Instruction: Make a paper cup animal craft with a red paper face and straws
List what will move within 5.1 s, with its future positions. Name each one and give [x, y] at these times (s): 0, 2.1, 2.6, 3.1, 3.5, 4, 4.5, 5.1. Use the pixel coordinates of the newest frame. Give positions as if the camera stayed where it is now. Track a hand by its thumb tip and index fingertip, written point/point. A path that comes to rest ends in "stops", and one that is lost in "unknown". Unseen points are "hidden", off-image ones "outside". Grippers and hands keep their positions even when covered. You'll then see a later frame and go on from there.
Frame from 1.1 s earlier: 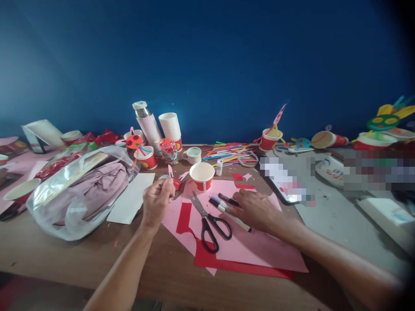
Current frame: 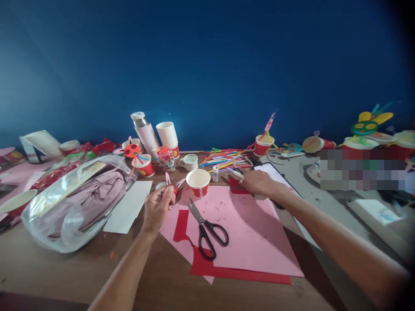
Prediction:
red paper animal face with pink ears: [174, 189] [174, 189] [174, 189] [170, 193] [163, 183] [193, 173] [204, 188] [207, 191]
black pen: [235, 173] [232, 181] stops
white marker with purple cap: [232, 176] [225, 182] stops
right hand: [245, 180]/[244, 174] [210, 301]/[213, 287] [207, 301]/[213, 291] [201, 291]/[209, 286] [209, 277]/[211, 276] [221, 187]/[221, 193] [217, 189]/[218, 193] [216, 190]/[219, 196]

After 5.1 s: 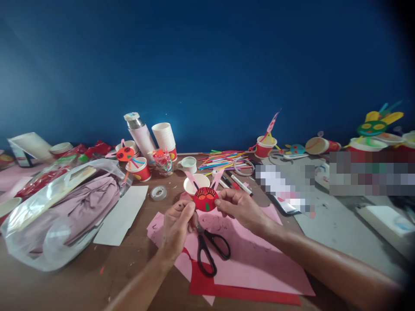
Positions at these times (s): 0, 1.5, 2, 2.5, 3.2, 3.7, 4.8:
red paper animal face with pink ears: [206, 200] [237, 164] [228, 173] [216, 185] [236, 162] [232, 167] hidden
red paper cup: [195, 184] [142, 173] [175, 177] stops
left hand: [192, 203]/[194, 212] [149, 174]/[126, 160] [179, 181]/[164, 164] unknown
right hand: [216, 199]/[219, 206] [246, 169]/[249, 174] [237, 176]/[243, 182] [226, 186]/[230, 193] [245, 165]/[246, 173] [241, 167]/[244, 175] unknown

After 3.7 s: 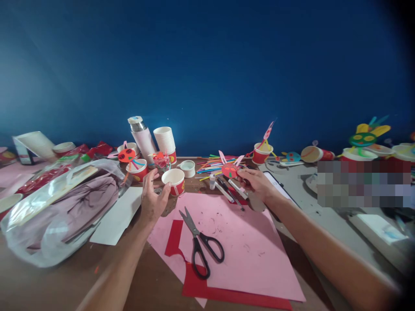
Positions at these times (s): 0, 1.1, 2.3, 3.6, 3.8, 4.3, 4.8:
red paper animal face with pink ears: [230, 171] hidden [244, 213] [244, 220] stops
yellow straw: hidden hidden hidden hidden [211, 175] [219, 154] [186, 210]
left hand: [170, 184]/[159, 169] [166, 184]/[162, 172] [171, 187]/[173, 179] [196, 210]/[200, 206] [198, 210]/[202, 207] [196, 213]/[201, 207] [187, 202]/[189, 197]

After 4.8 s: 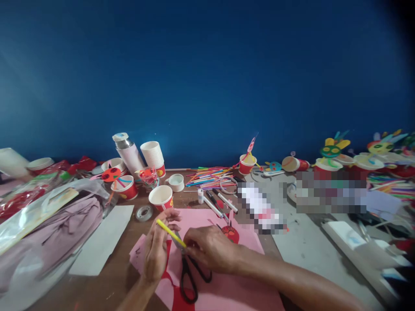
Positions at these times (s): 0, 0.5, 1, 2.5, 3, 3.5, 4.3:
left hand: [172, 226]/[175, 221] [162, 209]/[167, 211] [170, 219]/[177, 224] [175, 220]/[180, 227] [176, 220]/[180, 226] [176, 220]/[181, 225] [177, 219]/[174, 220]
right hand: [187, 247]/[187, 247] [204, 248]/[202, 248] [219, 181]/[213, 177] [226, 179]/[224, 181] [221, 183]/[220, 179] unknown

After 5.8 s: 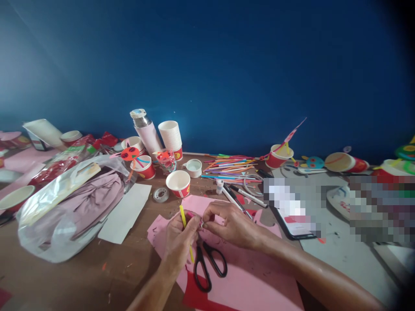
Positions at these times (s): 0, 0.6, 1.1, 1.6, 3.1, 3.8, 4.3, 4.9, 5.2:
yellow straw: [187, 233] [190, 242] [169, 227] hidden [184, 239] [195, 247] [188, 243] [180, 221] [185, 224]
pink straw: [200, 222] [196, 224] [199, 215] [199, 221] [206, 250] [206, 250] [202, 246] [219, 190] hidden
left hand: [198, 215]/[196, 221] [199, 216]/[193, 227] [177, 205]/[176, 218] unknown
right hand: [208, 222]/[208, 227] [203, 231]/[208, 234] [204, 254]/[204, 259] [211, 219]/[200, 219] [206, 232]/[209, 240] [208, 239]/[211, 244] [204, 238]/[205, 242] [221, 193]/[219, 197] [239, 166]/[241, 170]

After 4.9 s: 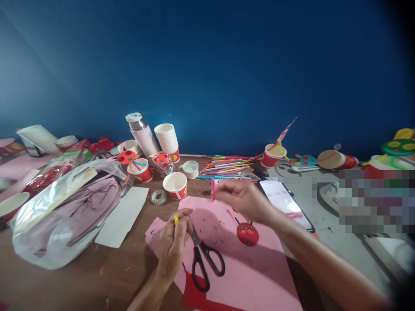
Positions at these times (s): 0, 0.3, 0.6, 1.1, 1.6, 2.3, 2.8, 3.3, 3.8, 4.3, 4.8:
yellow straw: [176, 222] [181, 225] [180, 233] [178, 228] [176, 226] [182, 225] [186, 224] [184, 230] [190, 232] [192, 226] [194, 230]
orange straw: hidden hidden hidden hidden hidden [185, 229] [188, 231] [188, 243] [192, 248] stops
left hand: [182, 220]/[188, 214] [189, 222]/[195, 222] [179, 215]/[193, 214] [178, 207]/[182, 212] [176, 206]/[177, 208] [179, 209]/[180, 201] [183, 209]/[184, 200] [175, 206]/[177, 204] [182, 210]/[185, 204] [185, 208]/[190, 206] [187, 210]/[193, 207]
right hand: [216, 192]/[214, 197] [234, 166]/[236, 169] [230, 158]/[228, 159] [217, 160]/[216, 161] [218, 154]/[218, 156] [195, 232]/[194, 239] [196, 230]/[196, 234] [199, 207]/[202, 223] [188, 236]/[197, 242] [190, 231]/[199, 237] [192, 237]/[203, 245]

